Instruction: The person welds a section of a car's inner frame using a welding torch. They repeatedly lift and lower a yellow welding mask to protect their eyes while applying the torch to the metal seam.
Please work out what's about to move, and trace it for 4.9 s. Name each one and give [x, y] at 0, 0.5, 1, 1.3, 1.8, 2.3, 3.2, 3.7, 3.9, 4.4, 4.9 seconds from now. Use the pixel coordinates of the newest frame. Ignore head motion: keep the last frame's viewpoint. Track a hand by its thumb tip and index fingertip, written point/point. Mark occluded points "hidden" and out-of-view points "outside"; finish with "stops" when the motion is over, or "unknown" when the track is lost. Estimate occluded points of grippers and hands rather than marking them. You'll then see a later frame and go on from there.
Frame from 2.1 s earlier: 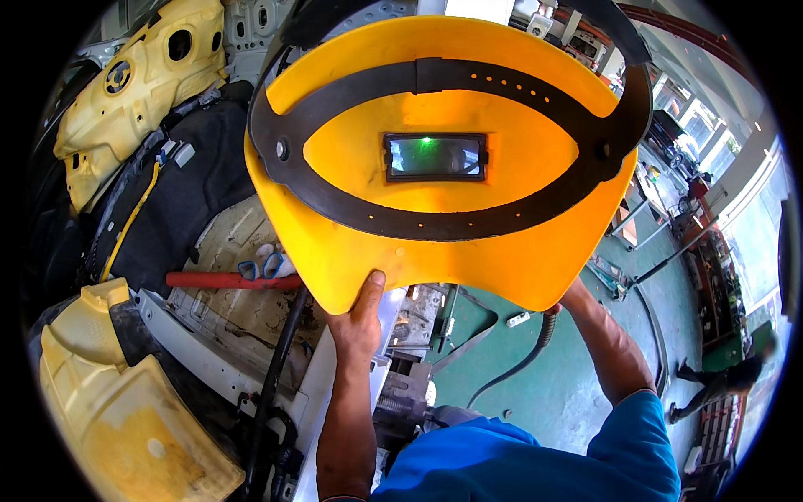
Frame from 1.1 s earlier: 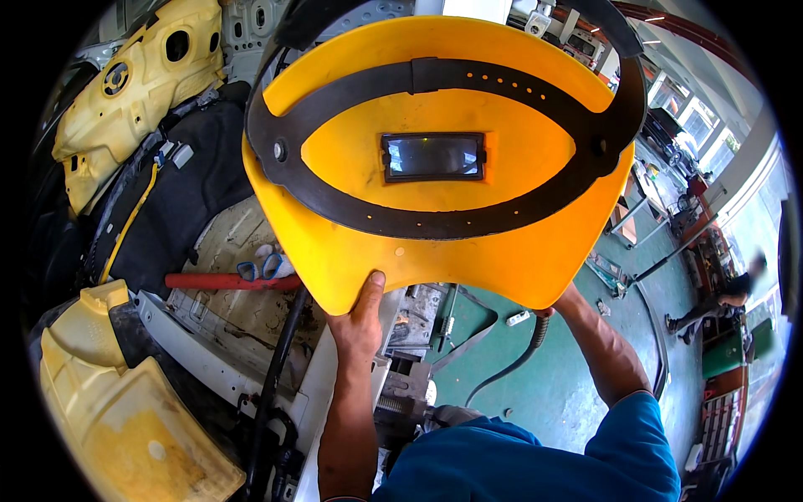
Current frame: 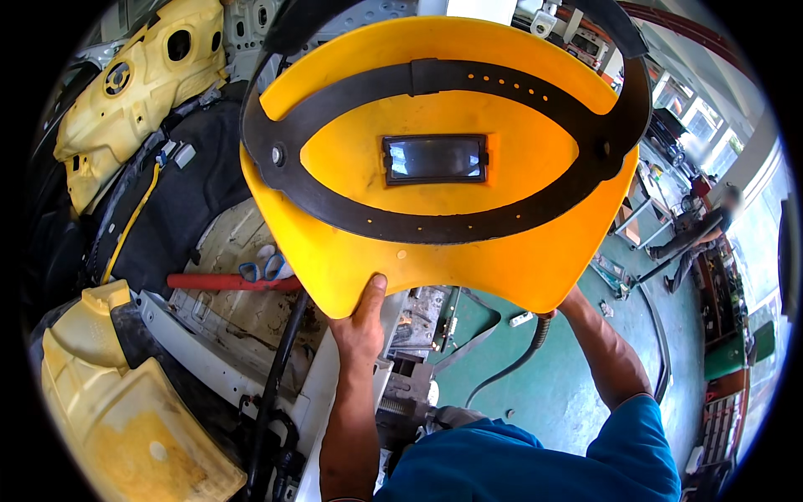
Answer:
yellow welding mask: [437, 172] [438, 172] [441, 173] [441, 173] [439, 172] [437, 171] [277, 184] [237, 236] [235, 239] [236, 243] [233, 247]
welding torch with hose: [543, 325] [546, 325] [545, 326] [546, 327] [549, 323] [549, 321] [522, 253] [496, 321] [481, 327] [461, 327] [449, 333]
right hand: [514, 273]/[517, 247] [514, 271]/[517, 244] [515, 276]/[518, 249] [516, 275]/[519, 247] [518, 268]/[520, 245] [518, 263]/[521, 242] [520, 293]/[528, 277] [508, 354]/[513, 336] [499, 357]/[503, 337] [486, 351]/[488, 329] [482, 355]/[482, 332]

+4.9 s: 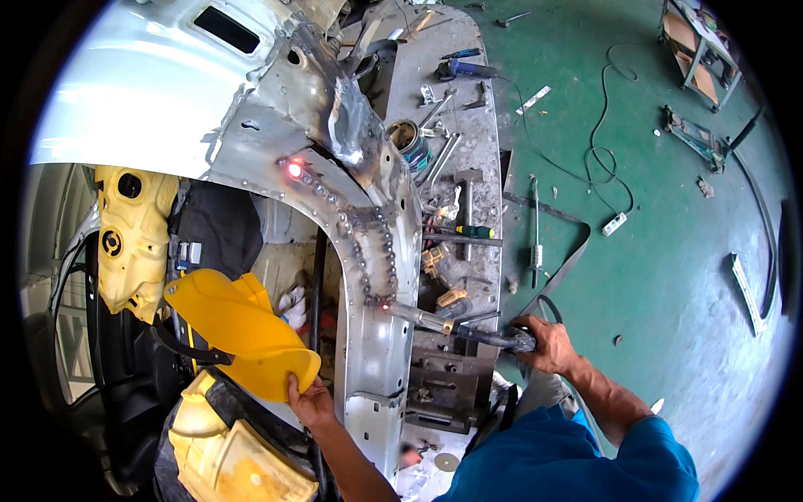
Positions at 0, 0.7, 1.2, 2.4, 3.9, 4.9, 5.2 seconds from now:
yellow welding mask: [241, 334] [244, 339] [238, 335] [254, 323] [310, 270] [307, 269] [304, 274]
welding torch with hose: [474, 334] [475, 332] [523, 253] [455, 193] [589, 346] [582, 358] [578, 363]
left hand: [289, 377]/[288, 365] [292, 377]/[288, 366] [292, 371]/[286, 357] [310, 394]/[287, 376] [333, 389]/[300, 370] stops
right hand: [520, 351]/[518, 323] [516, 352]/[514, 320] [528, 333]/[543, 285] [503, 256]/[514, 228] [489, 280]/[491, 242] [484, 288]/[484, 246] [484, 295]/[480, 246]

